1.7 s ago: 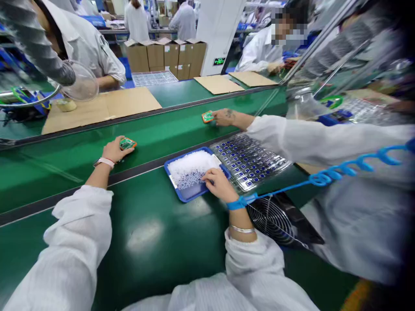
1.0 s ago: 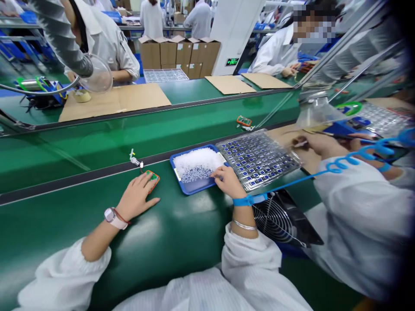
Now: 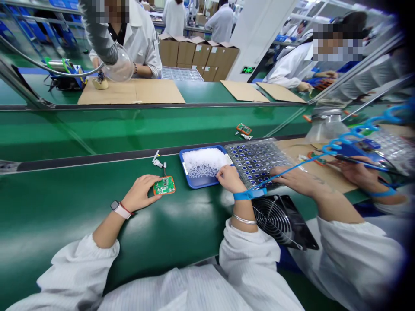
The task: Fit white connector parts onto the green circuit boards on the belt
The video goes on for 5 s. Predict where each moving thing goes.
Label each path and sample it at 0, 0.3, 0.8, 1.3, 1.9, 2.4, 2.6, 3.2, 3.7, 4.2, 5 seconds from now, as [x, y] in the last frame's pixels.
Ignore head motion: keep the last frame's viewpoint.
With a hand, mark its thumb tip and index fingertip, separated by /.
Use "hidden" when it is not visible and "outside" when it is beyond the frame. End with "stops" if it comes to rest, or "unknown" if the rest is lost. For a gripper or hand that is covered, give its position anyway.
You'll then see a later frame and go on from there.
left hand: [160, 196]/[163, 180] [164, 184]/[165, 181] [164, 181]/[165, 184] stops
right hand: [219, 172]/[220, 178] [183, 178]/[183, 181] [168, 182]/[168, 185] [169, 181]/[168, 185] [169, 180]/[169, 184] [199, 168]/[197, 170] [216, 169]/[215, 172] [217, 173]/[216, 176] [216, 172]/[215, 175] [179, 174]/[178, 177] [168, 180]/[168, 183]

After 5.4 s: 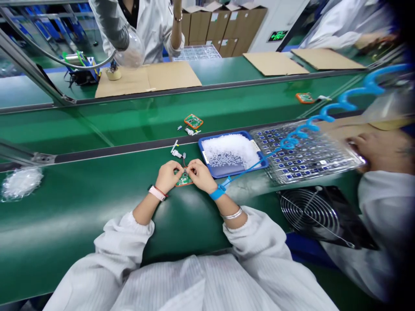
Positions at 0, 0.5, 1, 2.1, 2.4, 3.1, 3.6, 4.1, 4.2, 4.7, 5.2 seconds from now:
green circuit board in orange casing: [185, 179] [166, 128] [136, 129] [54, 139] stops
green circuit board in orange casing: [193, 122] [193, 122] [193, 122] [188, 174] [186, 184] [181, 185] [186, 182] [183, 177] [180, 178] [178, 181] [178, 181]
left hand: [182, 170]/[182, 171] [164, 133]/[157, 126] [158, 125]/[151, 116] [172, 191]/[192, 185] [183, 176]/[185, 175] [183, 174]/[184, 178] [187, 194]/[184, 172] [188, 185]/[184, 169] [188, 185]/[184, 169] [186, 170]/[188, 169] [186, 170]/[187, 171]
right hand: [187, 171]/[187, 174] [224, 155]/[223, 157] [244, 157]/[243, 160] [223, 159]/[222, 161] [187, 175]/[186, 179] [188, 175]/[188, 179] [222, 165]/[220, 169] [237, 164]/[236, 168] [237, 164]/[236, 168] [202, 164]/[201, 168] [189, 169]/[189, 172]

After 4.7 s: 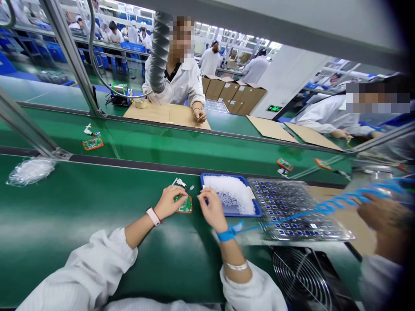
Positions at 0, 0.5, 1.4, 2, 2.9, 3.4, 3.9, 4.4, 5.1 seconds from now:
green circuit board in orange casing: [184, 205] [183, 206] [185, 204] [189, 157] [130, 146] stops
left hand: [186, 198]/[187, 198] [185, 198]/[186, 200] [183, 198]/[183, 195] [182, 160]/[175, 154] [187, 170]/[185, 163] [200, 196]/[199, 181] [191, 198]/[190, 186] stops
right hand: [202, 196]/[200, 200] [188, 198]/[187, 201] [188, 198]/[186, 201] [225, 191]/[223, 192] [238, 200]/[236, 200] [234, 200]/[233, 201] [234, 199]/[233, 202] [235, 202]/[234, 205] [235, 207]/[231, 205]

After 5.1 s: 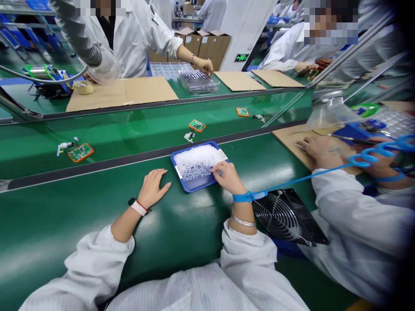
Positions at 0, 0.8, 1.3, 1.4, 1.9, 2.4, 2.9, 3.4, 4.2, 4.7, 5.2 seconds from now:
green circuit board in orange casing: [197, 126] [197, 126] [197, 126] [197, 126] [197, 126] [197, 126] [156, 132] [147, 141] [149, 164] [164, 191] [163, 191]
left hand: [170, 183]/[168, 172] [190, 191]/[179, 165] [193, 189]/[182, 162] [193, 188]/[184, 162] [195, 188]/[185, 162] [176, 155]/[173, 148] [162, 137]/[153, 123] [150, 149]/[147, 127] [145, 176]/[158, 149] [163, 201]/[165, 183] [167, 201]/[164, 181]

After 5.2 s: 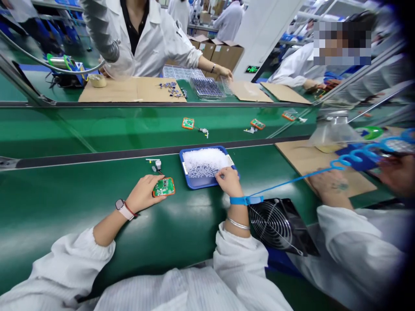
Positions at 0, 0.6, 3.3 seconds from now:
green circuit board in orange casing: [163, 187] [163, 185] [143, 183]
left hand: [166, 197]/[165, 177] [165, 197]/[166, 178] [168, 186]/[170, 188]
right hand: [217, 174]/[216, 178] [217, 175]/[216, 178] [167, 128]/[170, 126]

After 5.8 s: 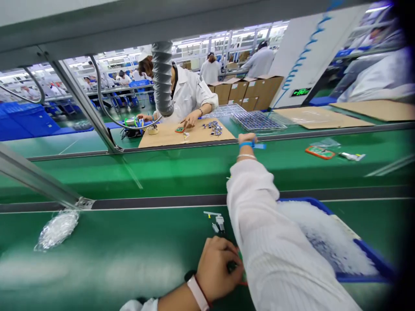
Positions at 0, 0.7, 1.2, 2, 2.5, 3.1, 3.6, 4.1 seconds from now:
green circuit board in orange casing: [239, 270] [242, 272] [241, 272] [240, 272] [238, 271] [235, 276] [236, 278] [235, 274]
green circuit board in orange casing: hidden [232, 179] [209, 186] [159, 203] [165, 240] stops
left hand: [244, 271]/[246, 269] [242, 270]/[240, 266] [242, 274]/[239, 265] [241, 272]/[242, 269] [239, 269]/[242, 273] [233, 257]/[236, 263] [233, 261]/[236, 266] [229, 257]/[232, 263]

